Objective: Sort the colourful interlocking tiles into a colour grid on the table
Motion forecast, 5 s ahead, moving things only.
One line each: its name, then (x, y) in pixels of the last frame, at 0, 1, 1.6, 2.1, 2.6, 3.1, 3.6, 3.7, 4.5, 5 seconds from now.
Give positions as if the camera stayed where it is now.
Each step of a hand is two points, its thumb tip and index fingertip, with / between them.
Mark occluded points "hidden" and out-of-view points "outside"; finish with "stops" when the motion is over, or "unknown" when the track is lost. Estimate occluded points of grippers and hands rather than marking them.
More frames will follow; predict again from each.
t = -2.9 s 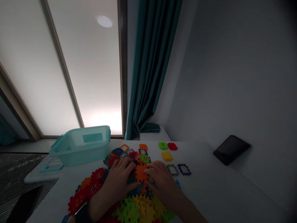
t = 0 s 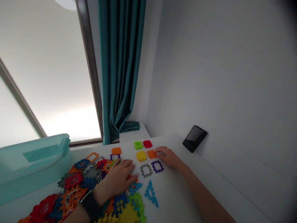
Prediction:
orange tile with white window: hidden hidden hidden hidden (84, 199) (84, 192) (86, 195) (89, 196) (97, 200) (95, 194)
left hand: (136, 177)/(136, 171) (96, 195)/(104, 183) (85, 201)/(92, 196) (79, 196)/(83, 191) (80, 193)/(80, 192) (79, 189)/(80, 191) (81, 191)/(81, 193) (84, 193)/(83, 195) (88, 198)/(93, 200) (91, 209)/(94, 185)
right hand: (157, 155)/(154, 154) (122, 179)/(118, 178) (107, 198)/(100, 192) (108, 201)/(100, 194) (107, 201)/(100, 197) (109, 200)/(100, 196) (107, 196)/(101, 195) (105, 195)/(101, 193) (102, 192)/(105, 200) (105, 199)/(98, 198)

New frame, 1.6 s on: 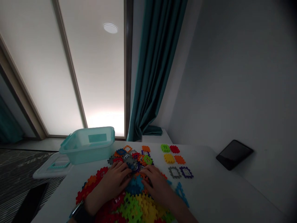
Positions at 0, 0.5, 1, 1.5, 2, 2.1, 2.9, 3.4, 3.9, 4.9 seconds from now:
orange tile with white window: hidden hidden (126, 177) (127, 171) (132, 173) (134, 174) (140, 179) (138, 174) stops
left hand: (129, 178)/(132, 177) (124, 173)/(126, 171) (123, 172)/(123, 171) (124, 168)/(125, 170) (130, 168)/(128, 170) (132, 170)/(130, 172) (136, 174)/(137, 178) (137, 183)/(137, 168) (135, 180)/(135, 164) (132, 169)/(131, 178)
right hand: (144, 182)/(138, 176) (145, 185)/(138, 177) (144, 184)/(139, 179) (145, 184)/(139, 179) (145, 180)/(140, 177) (144, 178)/(141, 176) (145, 174)/(145, 181) (146, 179)/(141, 177) (147, 179)/(142, 176) (144, 175)/(145, 181)

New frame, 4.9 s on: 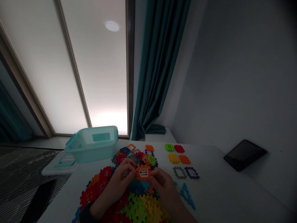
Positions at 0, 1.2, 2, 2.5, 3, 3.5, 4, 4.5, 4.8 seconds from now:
orange tile with white window: (143, 173) (143, 175) (143, 174) (143, 173) (144, 174) (149, 175) (161, 178) (197, 184) (211, 192)
left hand: (136, 170)/(135, 178) (139, 176)/(139, 176) (140, 185)/(142, 172) (139, 180)/(140, 167) (142, 183)/(142, 171) (145, 185)/(146, 178) (153, 189)/(159, 177) (189, 214)/(188, 201) outside/(203, 214)
right hand: (148, 176)/(149, 181) (153, 180)/(149, 181) (152, 184)/(145, 184) (152, 181)/(145, 179) (152, 179)/(148, 178) (156, 184)/(151, 177) (165, 185)/(161, 179) (202, 192)/(195, 185) (216, 201)/(208, 195)

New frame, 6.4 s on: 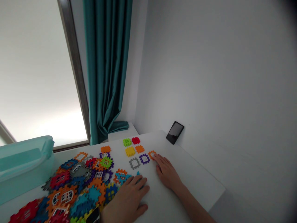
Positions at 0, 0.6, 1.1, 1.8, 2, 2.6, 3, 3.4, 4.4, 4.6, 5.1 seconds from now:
light blue triangle tile: (122, 178) (122, 178) (122, 178) (122, 178) (122, 178) (121, 178) (119, 178) (119, 178) (109, 180) (98, 182) (76, 187)
left hand: (149, 209)/(152, 192) (148, 206)/(151, 188) (131, 196)/(134, 184) (115, 205)/(124, 190) (115, 206)/(125, 191) (115, 206)/(123, 191) (113, 201)/(120, 192) (112, 199)/(118, 192) (106, 186)/(106, 168) (101, 188)/(102, 172) (86, 188)/(85, 176)
right hand: (158, 167)/(152, 158) (159, 170)/(152, 159) (143, 187)/(137, 179) (143, 189)/(138, 184) (142, 188)/(137, 182) (130, 178)/(126, 179) (128, 178)/(123, 179) (129, 176)/(124, 178) (123, 174)/(121, 178) (116, 176)/(113, 180) (100, 174)/(95, 177)

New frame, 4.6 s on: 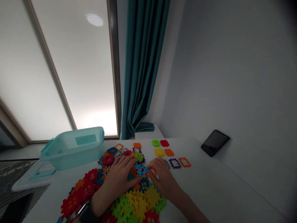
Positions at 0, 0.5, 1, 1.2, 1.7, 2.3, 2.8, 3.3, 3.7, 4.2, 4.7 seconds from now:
light blue triangle tile: (142, 169) (130, 167) (129, 174) (129, 174) (129, 170) (129, 169) (127, 170) (128, 174) (128, 177) (133, 180) (140, 178)
left hand: (138, 176)/(138, 163) (128, 172)/(127, 162) (130, 181)/(127, 168) (131, 182)/(126, 169) (123, 172)/(125, 171) (124, 169)/(123, 170) (125, 171)/(124, 175) (123, 171)/(121, 180) (125, 172)/(123, 181) (128, 184)/(129, 181) (132, 182)/(136, 180)
right hand: (150, 170)/(148, 173) (138, 164)/(134, 166) (140, 172)/(136, 174) (140, 172)/(136, 173) (139, 171)/(137, 173) (138, 173)/(136, 175) (135, 171)/(136, 176) (134, 187)/(128, 175) (136, 191)/(130, 176) (141, 194)/(134, 179) (147, 189)/(142, 179)

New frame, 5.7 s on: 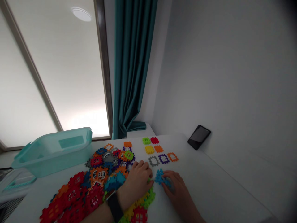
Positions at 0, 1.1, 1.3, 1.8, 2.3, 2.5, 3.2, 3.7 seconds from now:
left hand: (153, 182)/(151, 180) (153, 179)/(153, 182) (153, 179)/(153, 182) (152, 179)/(152, 181) (142, 180)/(143, 181) (136, 185)/(138, 185) (133, 185)/(135, 187) (133, 199)/(137, 178)
right hand: (165, 183)/(162, 179) (166, 187)/(162, 185) (166, 187)/(162, 186) (166, 187)/(163, 185) (159, 189)/(155, 188) (152, 198)/(146, 194) (153, 203)/(144, 195) (154, 197)/(144, 190)

